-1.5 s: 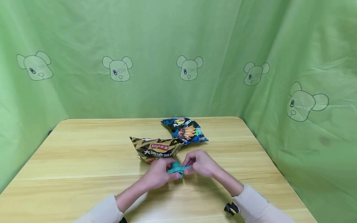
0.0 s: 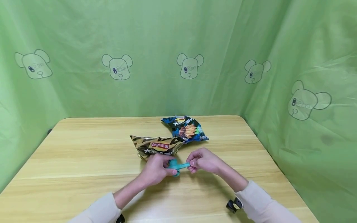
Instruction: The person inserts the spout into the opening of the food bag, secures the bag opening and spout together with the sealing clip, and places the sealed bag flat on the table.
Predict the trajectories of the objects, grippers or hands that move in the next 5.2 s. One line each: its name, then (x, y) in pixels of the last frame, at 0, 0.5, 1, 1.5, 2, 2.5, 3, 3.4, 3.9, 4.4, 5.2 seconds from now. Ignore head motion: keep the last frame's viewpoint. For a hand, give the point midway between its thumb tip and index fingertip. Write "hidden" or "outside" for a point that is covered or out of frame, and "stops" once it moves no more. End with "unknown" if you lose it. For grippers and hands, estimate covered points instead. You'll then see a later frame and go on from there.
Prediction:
teal capped spout: (174, 165) (174, 164) (173, 163) (174, 163) (174, 163) (173, 163) (174, 165) (175, 165) (176, 166) (179, 165) (187, 149)
left hand: (186, 165) (185, 164) (185, 164) (185, 162) (185, 163) (184, 163) (184, 164) (185, 163) (187, 165) (185, 161) (181, 148)
right hand: (197, 164) (198, 164) (194, 162) (194, 159) (194, 158) (194, 159) (197, 158) (197, 157) (187, 165) (187, 163) (195, 144)

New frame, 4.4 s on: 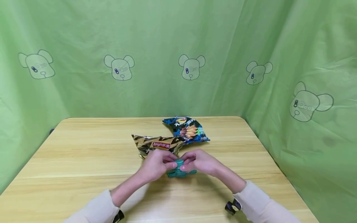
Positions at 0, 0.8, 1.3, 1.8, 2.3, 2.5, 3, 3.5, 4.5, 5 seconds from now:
teal capped spout: (180, 165) (188, 150) (187, 151) (189, 143) (189, 122) (185, 121) (181, 122) stops
left hand: (187, 162) (182, 149) (180, 137) (174, 127) (174, 125) stops
right hand: (188, 164) (196, 145) (196, 147) (199, 138) (198, 120) (195, 119) (190, 120) (190, 122) (191, 122) (188, 124)

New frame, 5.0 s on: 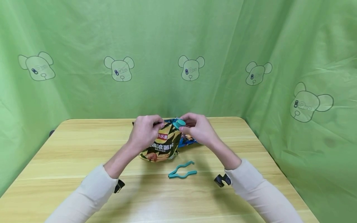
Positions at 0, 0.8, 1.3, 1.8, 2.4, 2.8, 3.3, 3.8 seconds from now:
teal hinged sealing clip: (182, 171) (182, 171) (182, 171) (182, 171) (182, 171) (182, 171) (174, 175) (173, 176)
right hand: (188, 125) (188, 125) (189, 125) (195, 130) (190, 155) (179, 167) (178, 174) (179, 177)

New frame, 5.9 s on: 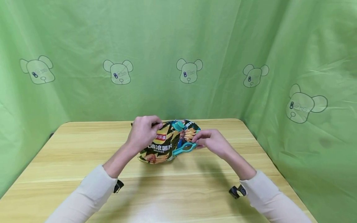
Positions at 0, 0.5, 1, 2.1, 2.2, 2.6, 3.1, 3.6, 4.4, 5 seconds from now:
teal hinged sealing clip: (186, 148) (186, 149) (187, 147) (193, 134) (191, 134) (189, 134) (186, 133) (185, 132) (175, 132) (176, 133)
right hand: (203, 141) (203, 144) (205, 142) (211, 132) (208, 132) (205, 132) (203, 132) (202, 131) (194, 134) (192, 134)

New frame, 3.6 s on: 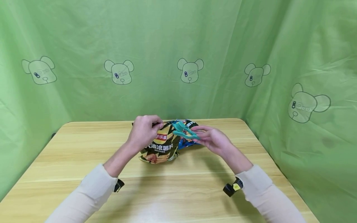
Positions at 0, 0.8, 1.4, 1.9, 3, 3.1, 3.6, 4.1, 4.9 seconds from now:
teal hinged sealing clip: (185, 132) (175, 132) (176, 132) (176, 129) stops
left hand: (172, 125) (172, 124) (173, 125) (171, 124) (175, 125) (177, 126) stops
right hand: (203, 131) (194, 133) (193, 134) (193, 133) (191, 133) stops

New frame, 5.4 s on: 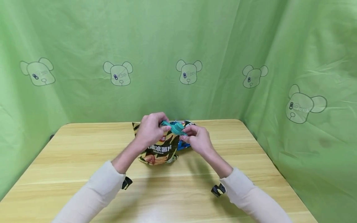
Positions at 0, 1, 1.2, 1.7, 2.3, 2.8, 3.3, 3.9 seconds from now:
black and gold chip bag: (158, 145) (158, 146) (157, 146) (156, 145) (156, 143) (153, 139) (145, 138) (143, 142)
teal capped spout: (178, 127) (178, 127) (178, 127) (178, 131) (178, 126) (174, 119) (161, 115) (158, 125)
teal hinged sealing clip: (175, 129) (173, 129) (173, 129) (174, 132) (174, 129) (171, 121) (159, 117) (156, 127)
left hand: (180, 127) (180, 127) (180, 127) (166, 124) (148, 144) (146, 144) (140, 145) (138, 144)
right hand: (190, 135) (182, 131) (182, 131) (185, 137) (182, 145) (177, 144) (170, 138) (164, 142)

